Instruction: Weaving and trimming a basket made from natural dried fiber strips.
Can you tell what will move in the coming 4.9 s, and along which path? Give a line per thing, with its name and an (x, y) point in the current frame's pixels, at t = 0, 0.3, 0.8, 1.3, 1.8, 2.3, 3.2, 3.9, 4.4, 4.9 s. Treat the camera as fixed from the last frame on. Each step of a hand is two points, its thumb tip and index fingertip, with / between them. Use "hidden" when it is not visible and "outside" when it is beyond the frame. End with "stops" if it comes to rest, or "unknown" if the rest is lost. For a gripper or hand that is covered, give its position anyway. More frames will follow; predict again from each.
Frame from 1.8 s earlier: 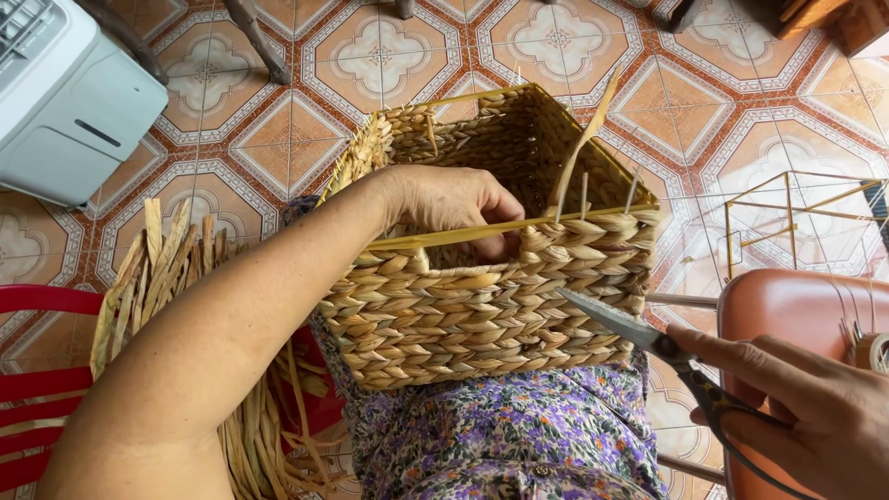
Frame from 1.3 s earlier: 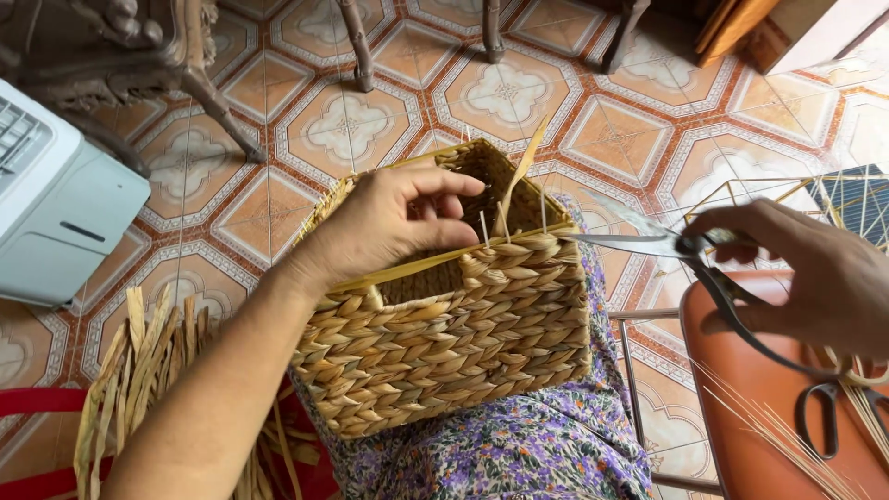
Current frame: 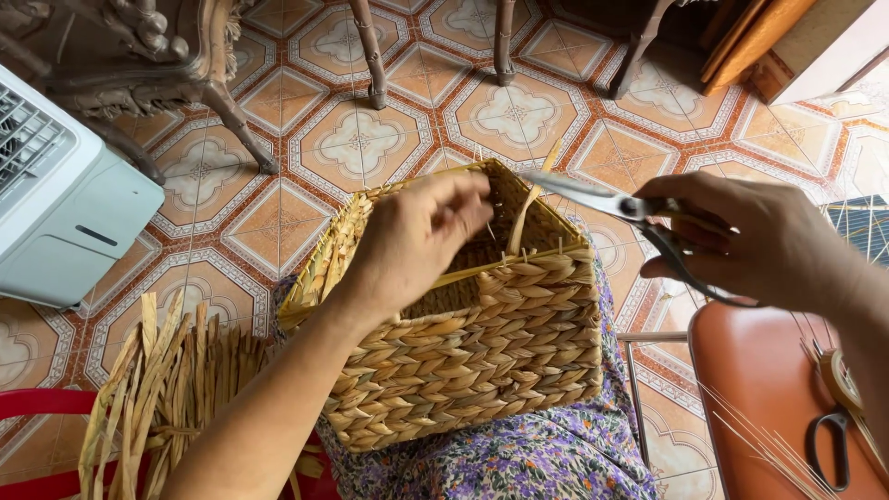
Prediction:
woven fiber basket: (451, 312) (440, 303) (447, 297) (460, 294) (453, 287) (444, 286) (415, 295) (435, 292) (457, 286) (452, 299)
large metal scissors: (629, 208) (566, 365) (539, 334) (532, 308) (535, 315) (527, 333) (676, 246) (631, 292) (657, 299) (652, 301)
left hand: (485, 214)/(485, 197) (502, 262)/(503, 254) (522, 265)/(499, 270) (516, 258)/(500, 263) (518, 252)/(509, 256) (519, 255)/(509, 254) (123, 303)/(186, 302) (225, 244)/(260, 245) (273, 294)/(258, 277) (408, 215)/(377, 193)
right hand: (649, 271)/(646, 193) (571, 371)/(564, 318) (581, 357)/(537, 291) (573, 337)/(538, 273) (560, 327)/(528, 278) (572, 344)/(530, 290) (661, 252)/(662, 239) (603, 313)/(616, 286) (620, 317)/(637, 292) (611, 317)/(629, 291)

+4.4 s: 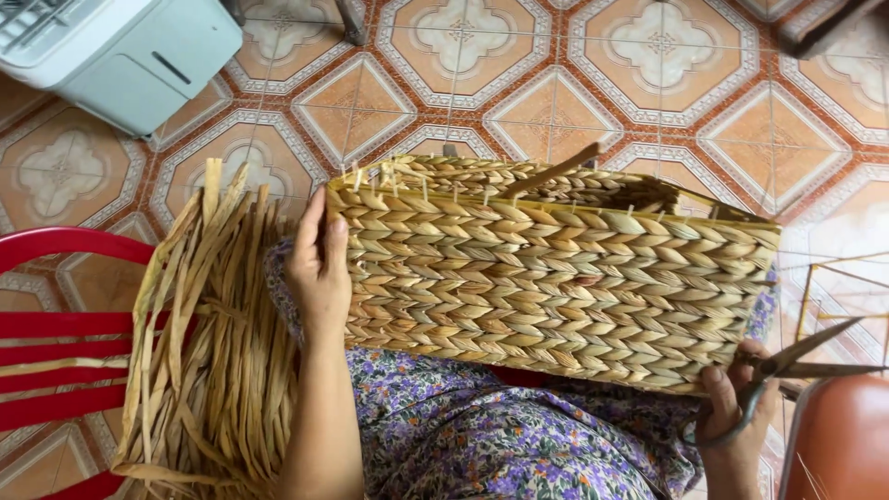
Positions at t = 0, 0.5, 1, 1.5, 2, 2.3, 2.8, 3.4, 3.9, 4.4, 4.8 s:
woven fiber basket: (545, 278) (520, 277) (550, 280) (517, 276) (507, 262) (508, 258) (515, 264) (508, 263) stops
large metal scissors: (767, 367) (759, 367) (817, 368) (668, 238) (605, 202) (595, 200) (617, 182) (589, 195) (588, 193) (608, 194) (609, 197)
left hand: (340, 222)/(327, 195) (532, 186)/(507, 147) (457, 197)/(459, 196) (515, 299)/(505, 246) (508, 297)/(501, 245) (508, 295)/(501, 242) (462, 274)/(444, 233) (458, 274)/(450, 239) stops
right hand: (711, 369)/(742, 347) (703, 366)/(731, 343) (754, 369)/(773, 348) (646, 296)/(675, 228) (597, 256)/(618, 202) (587, 249)/(596, 192) (608, 242)/(630, 186) (590, 248)/(598, 199) (588, 257)/(603, 189) (608, 242)/(621, 198) (608, 237)/(616, 197)

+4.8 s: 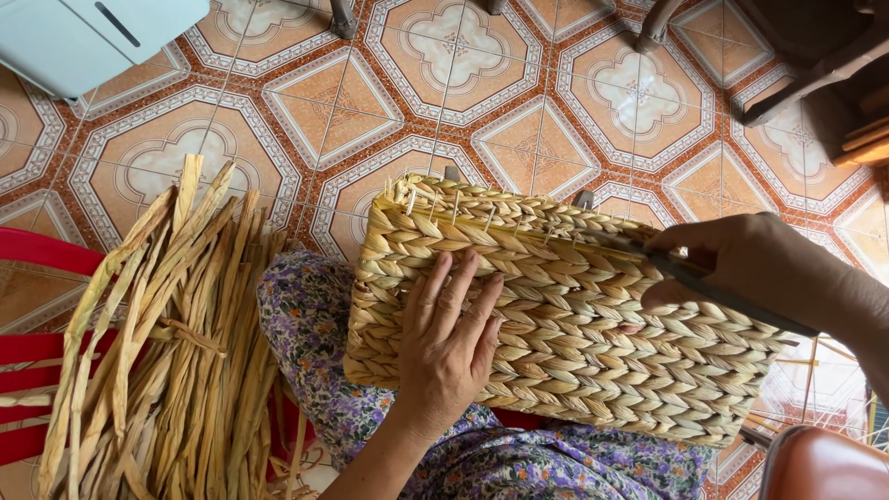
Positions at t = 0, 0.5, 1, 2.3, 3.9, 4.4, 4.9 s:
woven fiber basket: (556, 312) (552, 317) (549, 317) (558, 326) (550, 315) (562, 297) (585, 313)
large metal scissors: (653, 257) (568, 239) (542, 237) (504, 205) (865, 354) hidden hidden
left hand: (500, 321)/(499, 282) (500, 322)/(500, 280) (502, 323)/(502, 283) (464, 287)/(450, 240) (422, 279)/(399, 231) (361, 173)/(371, 154) (390, 188)/(393, 185)
right hand: (653, 298)/(655, 256) (572, 296)/(578, 224) (545, 285)/(554, 237) (509, 261)/(509, 210) (821, 394)/(826, 360) unknown

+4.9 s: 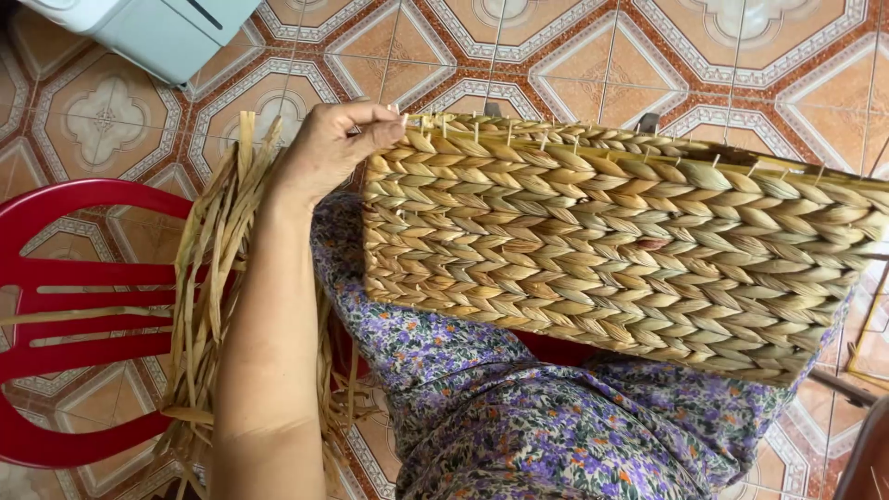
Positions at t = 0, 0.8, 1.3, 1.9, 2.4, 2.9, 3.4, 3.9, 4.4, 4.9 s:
woven fiber basket: (611, 247) (603, 255) (595, 261) (601, 250) (579, 245) (584, 244) (572, 237) (579, 230) (637, 245) (558, 252)
large metal scissors: hidden hidden hidden hidden outside outside outside outside outside (880, 427)
left hand: (398, 133)/(404, 131) (419, 157)/(412, 148) (460, 161)/(421, 139) (449, 155)/(427, 143) (628, 184)/(614, 169) (616, 183)/(587, 178) (626, 177)/(604, 160) (611, 139)/(612, 138) (634, 176)/(648, 164) (837, 265)/(853, 244)
right hand: (795, 384)/(853, 321) (463, 256)/(498, 164) (528, 262)/(535, 201) (507, 237)/(536, 175) (623, 274)/(668, 185) (712, 265)/(742, 207) (735, 221)/(755, 191) unknown

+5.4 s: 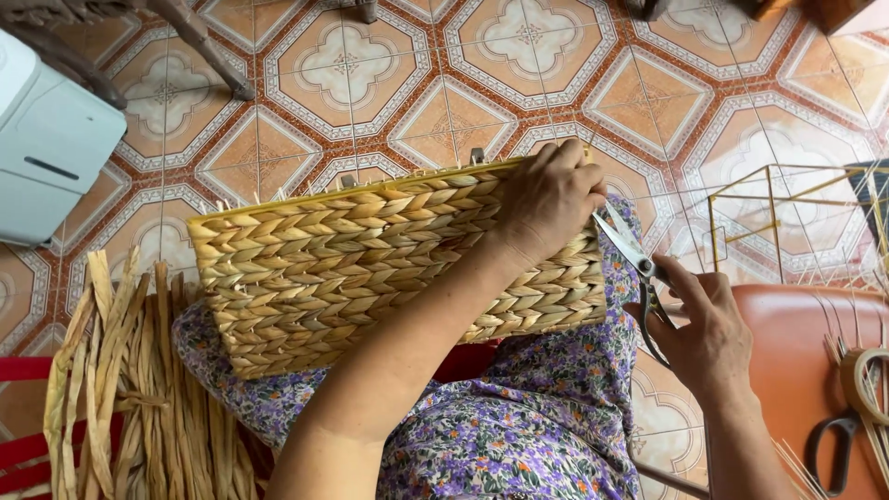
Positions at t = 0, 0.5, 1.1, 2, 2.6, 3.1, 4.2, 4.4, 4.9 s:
woven fiber basket: (403, 264) (415, 269) (433, 253) (418, 253) (432, 257) (433, 258) (434, 268) (505, 246) (469, 280)
large metal scissors: (646, 268) (636, 254) (640, 246) (545, 286) (403, 303) (393, 304) (645, 293) (686, 258) (646, 248)
left hand: (604, 204)/(593, 195) (604, 200)/(592, 198) (602, 191)/(594, 188) (312, 284)/(305, 274) (306, 289)/(296, 290) (323, 282)/(311, 284) (538, 153)/(530, 160) (368, 122)/(384, 151) (235, 207)/(278, 220)
right hand: (625, 313)/(657, 261) (627, 296)/(650, 251) (643, 283)/(659, 250) (558, 330)/(554, 269) (438, 343)/(408, 285) (430, 342)/(395, 290) (644, 305)/(634, 280) (683, 277)/(663, 253) (642, 282)/(639, 248)

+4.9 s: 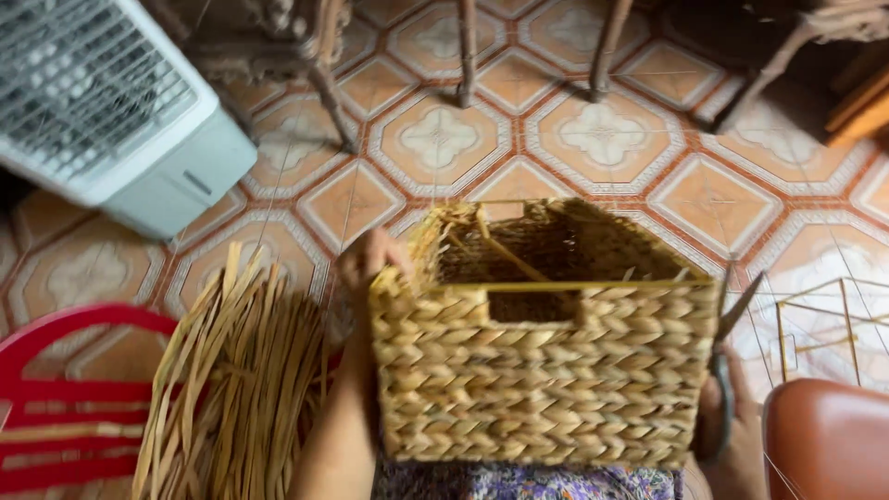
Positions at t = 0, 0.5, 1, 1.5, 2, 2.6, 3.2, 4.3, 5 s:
woven fiber basket: (542, 340) (530, 350) (525, 346) (525, 342) (539, 328) (551, 337) (551, 336) (557, 298) (533, 277)
large metal scissors: (718, 347) (623, 286) (490, 279) (511, 261) (427, 366) (430, 354) (504, 386) (679, 449) (663, 371)
left hand: (373, 235)/(397, 251) (422, 258)/(431, 246) (425, 261)/(424, 254) (371, 230)/(372, 209) (415, 283)/(416, 274) (435, 293)/(427, 287) (437, 282)/(441, 282) (526, 355)/(496, 346) (496, 357)/(480, 346)
right hand: (712, 379)/(707, 347) (630, 363)/(631, 268) (520, 340)/(496, 262) (536, 318)/(515, 245) (480, 396)/(412, 334) (482, 386)/(426, 325) (526, 421)/(504, 357) (659, 437)/(695, 397) (653, 380)/(653, 362)

